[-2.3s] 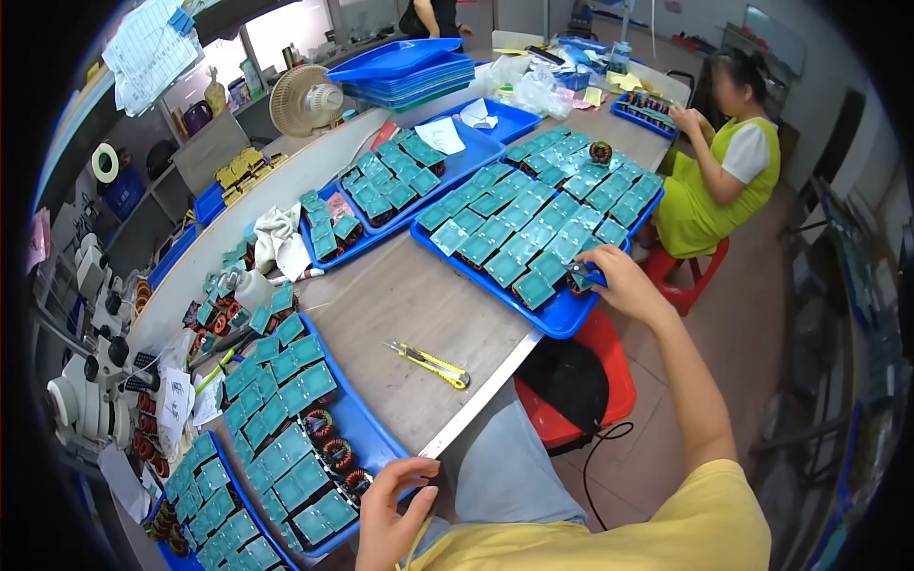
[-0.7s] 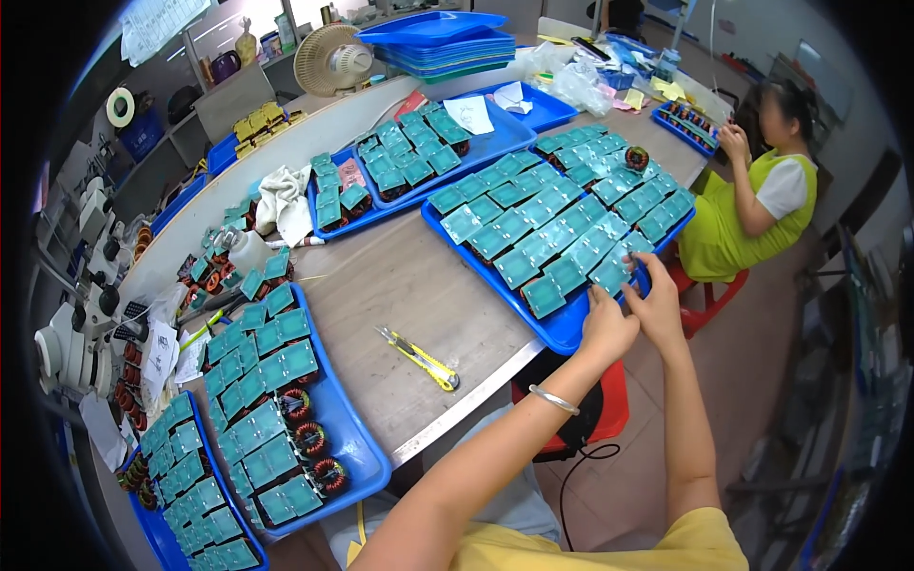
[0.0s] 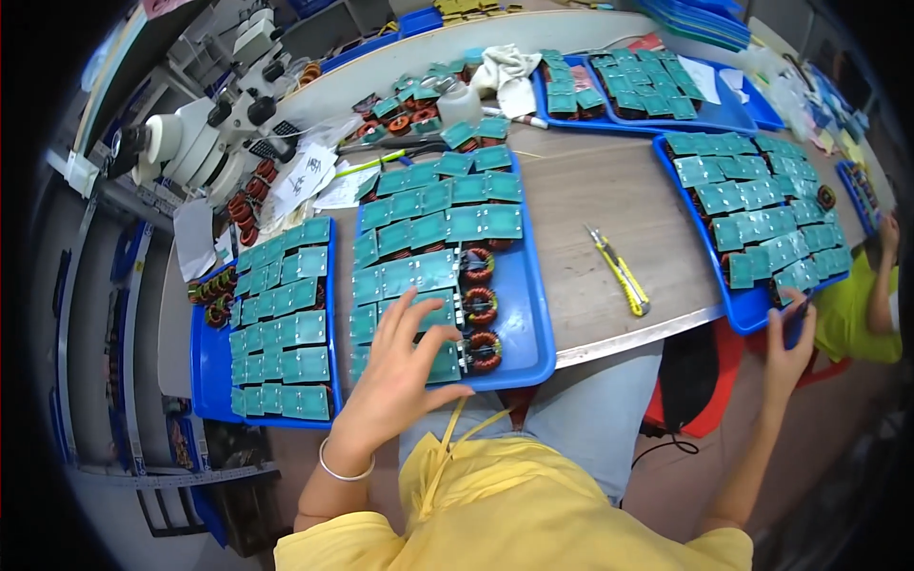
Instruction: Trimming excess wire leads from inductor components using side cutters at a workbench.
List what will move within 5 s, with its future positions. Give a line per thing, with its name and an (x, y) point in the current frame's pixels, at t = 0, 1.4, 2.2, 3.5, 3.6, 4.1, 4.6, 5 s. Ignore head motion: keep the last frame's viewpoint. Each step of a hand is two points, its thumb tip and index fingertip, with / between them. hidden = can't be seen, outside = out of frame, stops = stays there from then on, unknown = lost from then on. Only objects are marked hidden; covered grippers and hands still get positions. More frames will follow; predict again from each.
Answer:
blue-handled side cutters: (793, 321) (528, 330) (575, 358) (565, 383) (572, 388) (521, 442) (555, 425) (550, 412)
copper inductor with green board: (483, 350) (480, 347) (471, 406) (465, 398) (467, 390) (446, 404) (439, 402) (439, 397)
left hand: (463, 389)/(455, 344) (494, 368)/(482, 325) (421, 386)/(484, 350) (467, 434)/(466, 338) (437, 399)/(468, 335) (482, 457)/(463, 352) (391, 396)/(491, 368) (381, 382)/(490, 372)
right hand: (774, 311)/(785, 296) (507, 364)/(513, 319) (493, 419)/(537, 367) (479, 439)/(531, 361) (502, 436)/(548, 368) (508, 474)/(543, 416) (525, 457)/(559, 405) (520, 444)/(559, 394)

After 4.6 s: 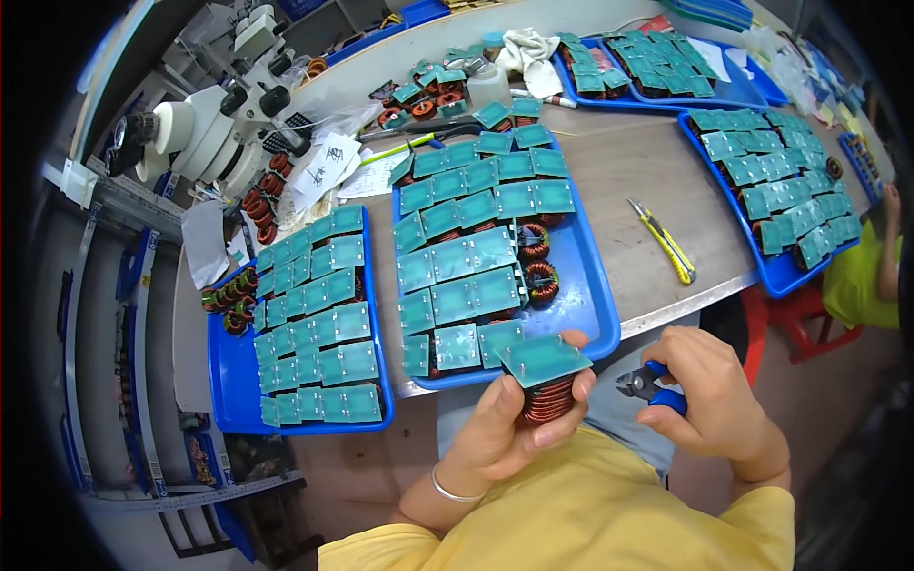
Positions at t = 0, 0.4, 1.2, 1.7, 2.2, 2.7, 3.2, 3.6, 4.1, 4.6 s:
blue-handled side cutters: (650, 385) (643, 373) (624, 423) (633, 431) (633, 421) (631, 429) (629, 425) (651, 389) (651, 393) (641, 396)
copper inductor with green board: (546, 374) (555, 360) (569, 378) (589, 391) (606, 387) (623, 386) (625, 378) (626, 398) (630, 406) (633, 405)
left hand: (493, 374)/(582, 336) (472, 363)/(581, 340) (604, 453)/(551, 343) (610, 470)/(574, 362) (613, 455)/(582, 352) (620, 454)/(597, 356) (620, 446)/(602, 350) (614, 467)/(592, 369) (616, 468)/(601, 380) (617, 461)/(606, 378)
right hand: (623, 422)/(651, 365) (621, 409)/(646, 356) (614, 457)/(645, 397) (624, 461)/(657, 398) (618, 451)/(647, 399) (618, 461)/(645, 399) (618, 456)/(646, 403) (635, 414)/(669, 365) (634, 422)/(673, 377) (624, 429)/(660, 372)

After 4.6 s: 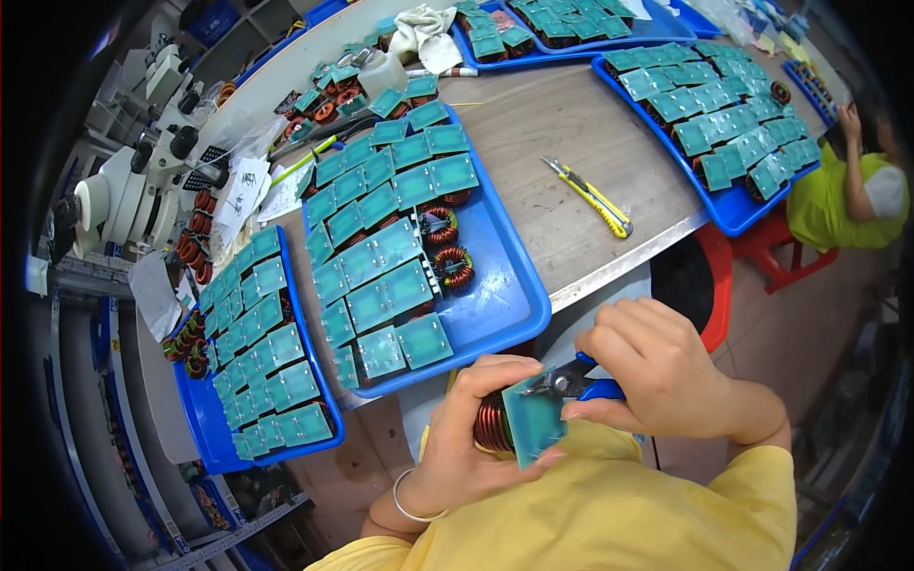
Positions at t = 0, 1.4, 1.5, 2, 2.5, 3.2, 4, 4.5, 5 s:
blue-handled side cutters: (574, 381) (695, 295) (734, 261) (745, 187) (658, 262) (579, 297) (614, 302) (615, 341) (607, 335)
copper inductor with green board: (526, 417) (655, 301) (701, 245) (745, 181) (755, 186) stops
copper inductor with green board: (453, 267) (453, 267) (453, 267) (453, 267) (470, 273) (491, 316) (502, 343) (495, 371) (463, 366)
left hand: (561, 452)/(526, 368) (634, 348)/(616, 292) (565, 329)/(544, 271) (452, 292)/(419, 242) (479, 292)/(487, 260) (438, 291)/(533, 280) (478, 360)/(488, 317) (517, 436)/(504, 312) (462, 425)/(493, 310)
right hand: (560, 419)/(593, 351) (651, 334)/(674, 279) (694, 269)/(723, 238) (742, 198)/(759, 175) (625, 281)/(651, 250) (509, 354)/(543, 281) (530, 366)/(570, 290) (519, 411)/(571, 321) (610, 366)/(585, 293)

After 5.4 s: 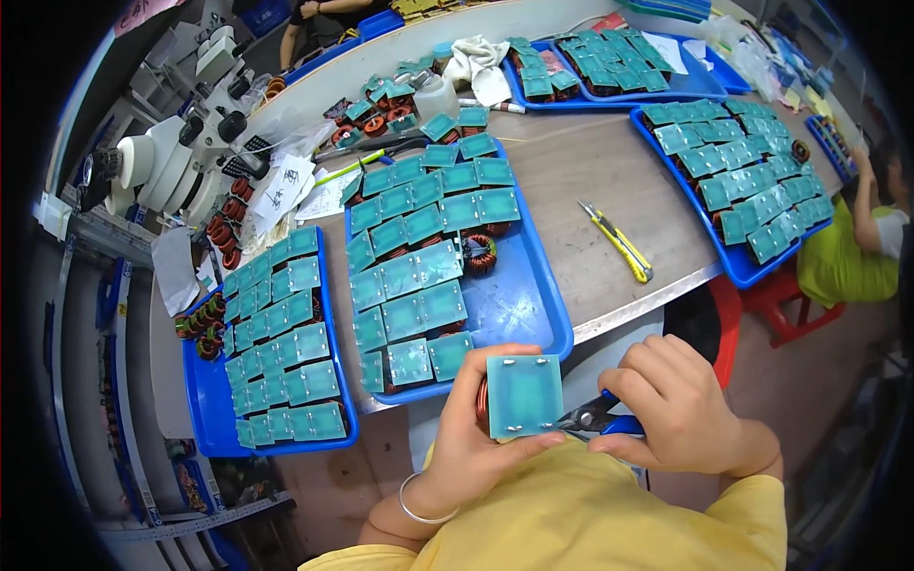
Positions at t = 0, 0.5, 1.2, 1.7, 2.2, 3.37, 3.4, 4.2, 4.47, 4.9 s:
blue-handled side cutters: (597, 417) (607, 430) (563, 427) (589, 413) (611, 432) (586, 457) (585, 455) (546, 408) (617, 416) (596, 438)
copper inductor with green board: (520, 395) (538, 414) (540, 418) (535, 423) (543, 429) (545, 434) (543, 432) (512, 418) (538, 424) (535, 455)
left hand: (571, 444)/(518, 348) (587, 460)/(541, 363) (555, 428)/(539, 423) (552, 434)/(549, 428) (564, 460)/(561, 414) (566, 473)/(549, 401) (564, 471)/(548, 402) (513, 424)/(514, 416) (556, 453)/(546, 403) (564, 502)/(558, 422)
right hand: (585, 450)/(610, 387) (595, 463)/(627, 397) (567, 436)/(576, 438) (587, 423)/(588, 427) (602, 463)/(603, 416) (580, 488)/(600, 440) (580, 486)/(599, 440) (546, 419)/(557, 411) (605, 440)/(615, 406) (591, 465)/(608, 416)

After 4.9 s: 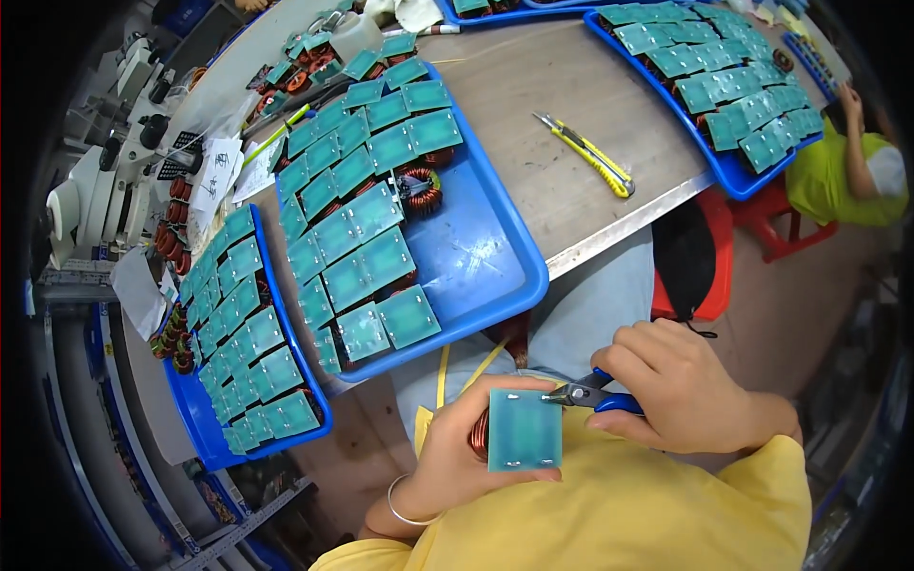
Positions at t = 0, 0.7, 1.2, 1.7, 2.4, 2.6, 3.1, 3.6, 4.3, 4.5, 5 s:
blue-handled side cutters: (593, 395) (600, 402) (559, 369) (563, 392) (567, 399) (559, 384) (614, 345) (659, 280) (744, 171) (706, 163) (530, 81)
copper inductor with green board: (520, 430) (532, 444) (515, 383) (519, 420) (525, 429) (523, 409) (509, 401) (625, 277) (755, 159) (759, 150) (759, 150)
yellow utility knife: (587, 156) (587, 156) (587, 156) (587, 156) (587, 156) (587, 156) (587, 156) (587, 156) (587, 156) (587, 156) (511, 76)
left hand: (563, 478)/(544, 382) (571, 481)/(550, 389) (544, 408)/(524, 366) (556, 460)/(533, 381) (561, 458)/(539, 385) (558, 451)/(532, 373) (500, 421)/(547, 381) (527, 378)/(502, 282) (470, 348)/(463, 292) (405, 345)/(395, 314) (307, 373)/(305, 374)
right hand: (591, 428)/(604, 368) (596, 435)/(623, 376) (559, 393)/(575, 372) (557, 421)/(574, 374) (562, 431)/(579, 377) (553, 410)/(575, 373) (599, 369)/(606, 336) (618, 313)/(638, 240) (745, 181)/(762, 162) (690, 169)/(706, 143) (546, 99)/(549, 83)

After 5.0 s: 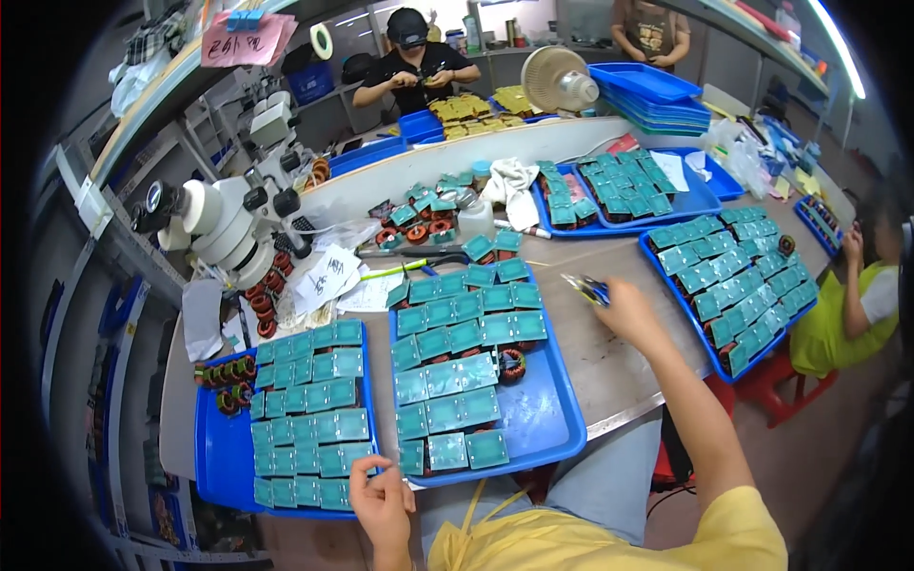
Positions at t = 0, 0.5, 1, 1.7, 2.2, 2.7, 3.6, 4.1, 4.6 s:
blue-handled side cutters: (593, 291) (622, 139) (667, 93) (854, 494) (702, 543) (806, 524) (750, 497) (744, 496) (718, 486)
yellow utility knife: (583, 288) (548, 252) stops
empty blue plastic tray: (644, 81) (644, 81) (652, 79) hidden (693, 524) (878, 406) (651, 455) (654, 432) (639, 394)
left hand: (390, 465)/(388, 466) (599, 472)/(603, 442) (600, 471)/(600, 437) (581, 444)/(597, 428) (582, 453)/(594, 436) (594, 446)/(602, 425) (597, 474)/(573, 495) (551, 312)/(550, 304) (544, 308)/(530, 308)
right hand: (601, 307)/(606, 294) (628, 147)/(628, 142) (668, 103)/(675, 92) unknown

